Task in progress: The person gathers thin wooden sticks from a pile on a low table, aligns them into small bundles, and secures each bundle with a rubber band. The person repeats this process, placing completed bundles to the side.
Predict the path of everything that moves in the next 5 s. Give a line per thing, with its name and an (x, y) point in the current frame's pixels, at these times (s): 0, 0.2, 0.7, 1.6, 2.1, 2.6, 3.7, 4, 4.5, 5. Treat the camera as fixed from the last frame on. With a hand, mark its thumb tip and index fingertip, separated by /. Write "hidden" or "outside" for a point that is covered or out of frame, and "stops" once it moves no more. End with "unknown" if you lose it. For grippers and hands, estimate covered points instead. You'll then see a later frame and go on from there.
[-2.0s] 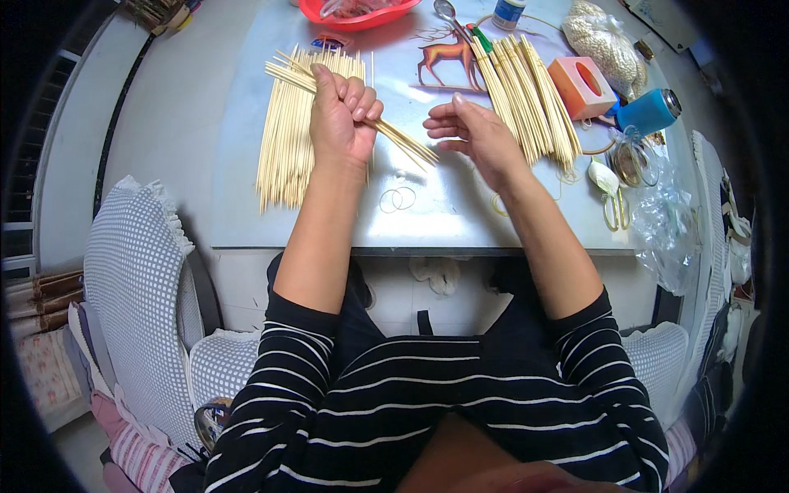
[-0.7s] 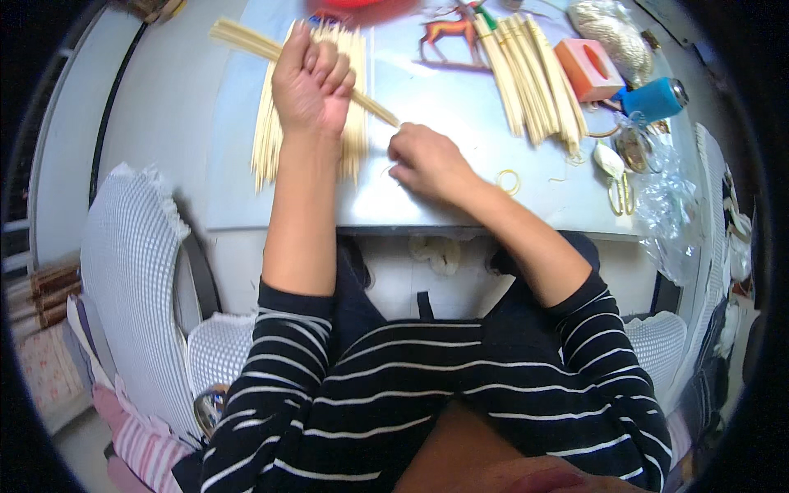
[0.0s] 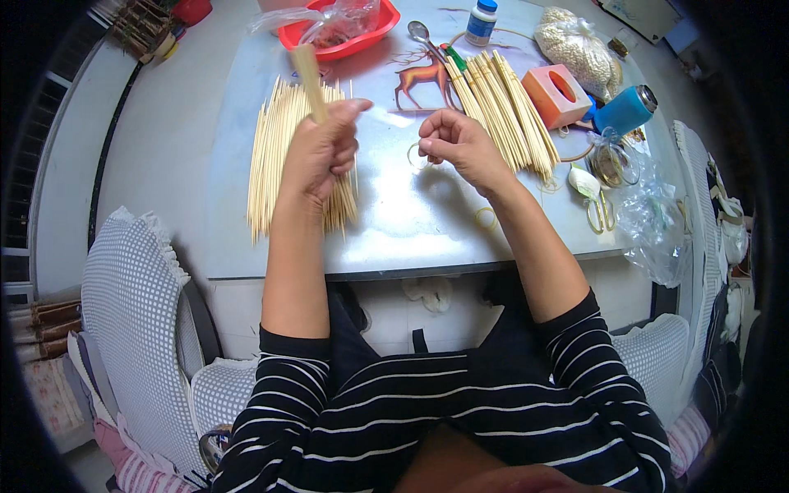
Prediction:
bundle of wooden sticks: (324, 129) (366, 147) (367, 147) (349, 141) (350, 146) (350, 146) (362, 143) (370, 143) (399, 149) (386, 151)
thin rubber band: (417, 154) (420, 152) (416, 146) (389, 140) (396, 143) (398, 142) (402, 132) (409, 136) (466, 87) (427, 100)
thin rubber band: (419, 155) (421, 154) (417, 148) (430, 174) stops
left hand: (355, 103)/(366, 110) (405, 132)/(405, 134) (405, 136)/(406, 145) (384, 129)/(388, 137) (383, 129)/(386, 139) (385, 129)/(387, 137) (397, 125)/(401, 136) (404, 132)/(405, 143) (404, 111)/(417, 159) (396, 104)/(397, 164)
right hand: (420, 144)/(422, 137) (422, 138)/(424, 131) (424, 135)/(427, 130) (423, 147)/(420, 138) (639, 481)/outside outside (414, 136)/(414, 136) (453, 114)/(436, 117) (457, 106)/(456, 69) (442, 124)/(453, 148)

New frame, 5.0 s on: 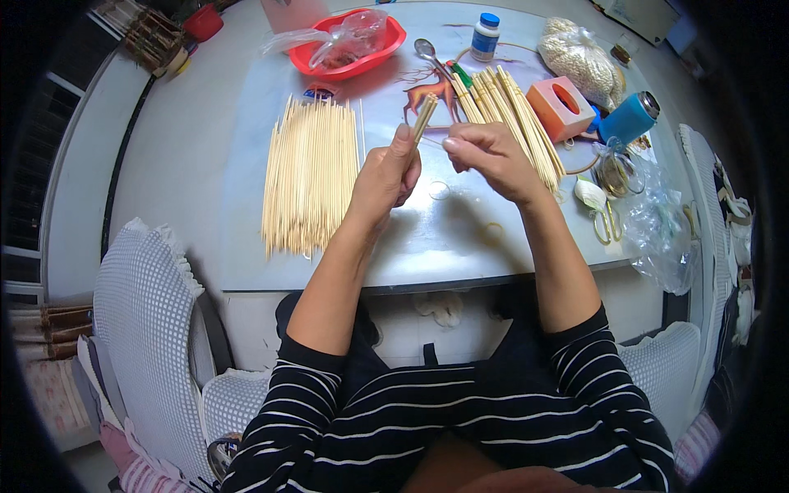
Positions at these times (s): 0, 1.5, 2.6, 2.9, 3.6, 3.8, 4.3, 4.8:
bundle of wooden sticks: (394, 170) (374, 161) (382, 171) (384, 172) (374, 176) (387, 168) (403, 170) (382, 175)
thin rubber band: (432, 121) (443, 118) (437, 124) (425, 118) (439, 134) (436, 114) (472, 147) (465, 142)
left hand: (403, 125)/(405, 183) (405, 130)/(386, 174) (419, 132)/(405, 183) (395, 121)/(395, 181) (432, 145)/(390, 179) (414, 127)/(399, 182) (446, 159)/(405, 190) (445, 162)/(397, 176)
right hand: (446, 143)/(458, 166) (466, 140)/(480, 150) (451, 141)/(444, 116) (446, 150)/(463, 154) (449, 143)/(450, 137) (440, 141)/(443, 133) (485, 128)/(474, 112) (464, 130)/(472, 122)

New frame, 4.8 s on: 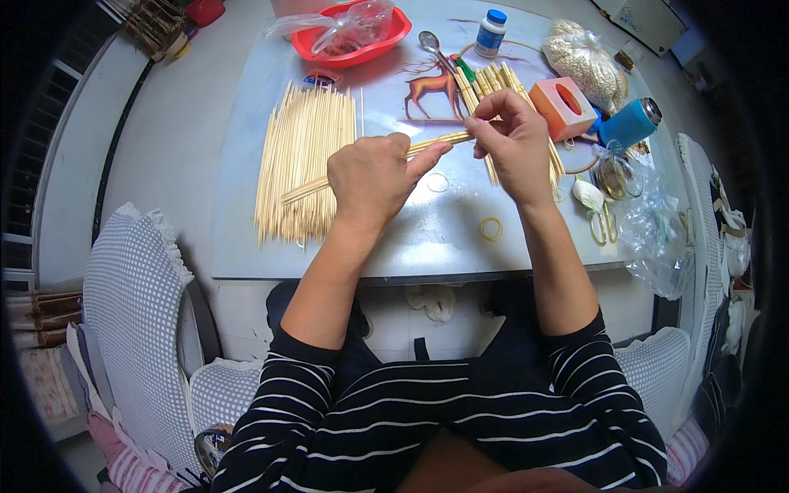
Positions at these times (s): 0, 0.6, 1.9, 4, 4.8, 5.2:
bundle of wooden sticks: (382, 163) (375, 152) (450, 140) (515, 124) stops
thin rubber band: (469, 134) (437, 115) (443, 64) hidden hidden hidden
yellow rubber band: (491, 228) (491, 228) (491, 228) (491, 228) (434, 190) (433, 170)
left hand: (447, 153)/(397, 165) (424, 128)/(384, 163) (400, 113)/(411, 112) (347, 144)/(333, 149) (416, 157)/(407, 158) (427, 166)/(424, 171)
right hand: (468, 122)/(477, 114) (473, 114)/(470, 94) (437, 155)/(445, 171) (509, 174)/(512, 161) (445, 186)/(450, 188) (446, 166)/(451, 164)

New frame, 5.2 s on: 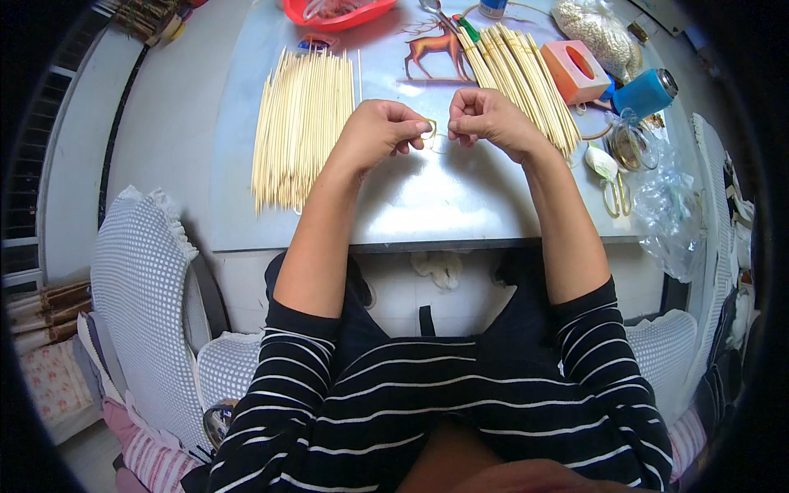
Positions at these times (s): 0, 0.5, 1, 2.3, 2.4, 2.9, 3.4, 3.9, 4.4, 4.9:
yellow rubber band: (434, 129) (420, 117) (448, 105) (425, 117) (427, 122) (449, 116) (450, 115) (445, 120) (450, 107) hidden
bundle of wooden sticks: hidden hidden hidden hidden hidden (285, 131) (284, 127) (277, 121) (363, 95) (487, 105)
left hand: (428, 126)/(426, 132) (418, 107)/(422, 116) (419, 120)/(422, 130) (417, 100)/(414, 106) (431, 113)/(429, 119) (324, 111)/(295, 110) (312, 122)/(301, 123) (292, 113)/(288, 122) (379, 95)/(379, 112) (472, 138)/(480, 127)
right hand: (448, 127)/(454, 125) (420, 131)/(432, 118) (452, 94)/(451, 97) (444, 127)/(433, 132) (441, 137)/(422, 141) (454, 112)/(429, 109) (454, 112)/(431, 108) (450, 117)/(426, 115) (444, 95)/(425, 98) (452, 102)/(457, 112)

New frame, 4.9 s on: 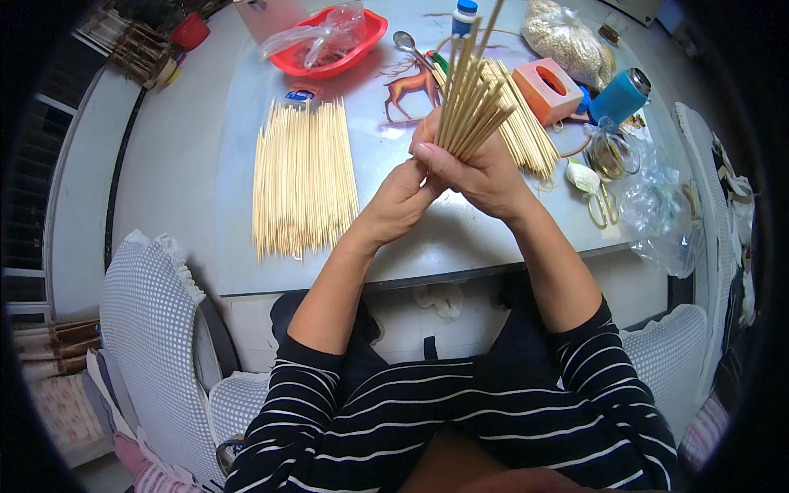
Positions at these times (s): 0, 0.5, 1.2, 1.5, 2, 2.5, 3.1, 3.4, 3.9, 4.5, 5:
bundle of wooden sticks: (454, 145) (443, 152) (419, 146) (417, 145) (415, 145) (420, 146) (419, 148) (419, 147) (418, 149) (428, 153) (432, 160)
left hand: (447, 177)/(455, 164) (445, 180)/(454, 173) (431, 158)/(440, 160) (428, 159)/(435, 158) (426, 160)/(431, 159) (424, 160)/(431, 162) (423, 160)/(433, 163) (419, 154)/(432, 162) (418, 154)/(432, 163) (403, 149)/(421, 158) (339, 159)/(326, 156)
right hand: (420, 149)/(427, 156) (417, 151)/(427, 163) (430, 127)/(431, 130) (432, 125)/(434, 134) (432, 127)/(436, 135) (431, 128)/(433, 133) (431, 128)/(434, 130) (430, 127)/(433, 129) (430, 129)/(431, 130) (431, 129)/(434, 131) (428, 135)/(432, 140)

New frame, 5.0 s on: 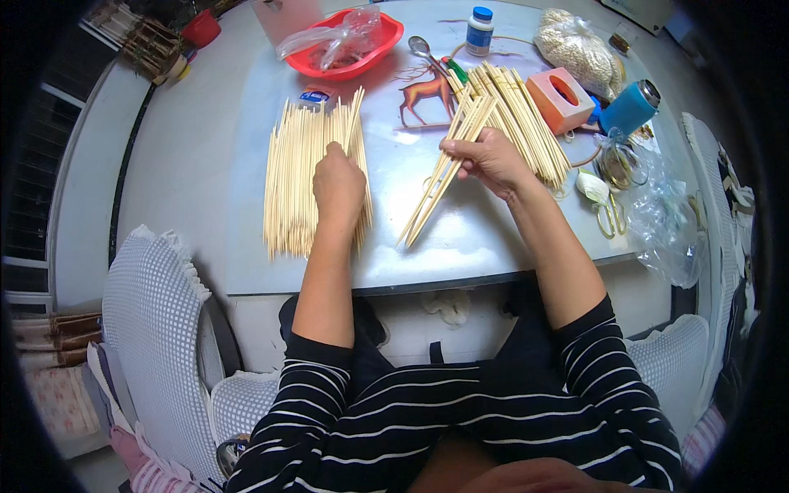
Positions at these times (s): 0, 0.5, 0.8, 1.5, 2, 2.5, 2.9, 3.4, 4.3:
bundle of wooden sticks: (448, 166) (444, 170) (443, 164) (439, 165) (440, 165) (440, 165) (439, 165) (436, 155) (434, 162)
left hand: (353, 162)/(340, 159) (446, 177)/(454, 184) (437, 169)/(450, 177) (435, 171)/(450, 179) (437, 172)/(450, 181) (437, 173)/(451, 179) (437, 172)/(451, 176) (430, 162)/(437, 176) (432, 166)/(444, 178)

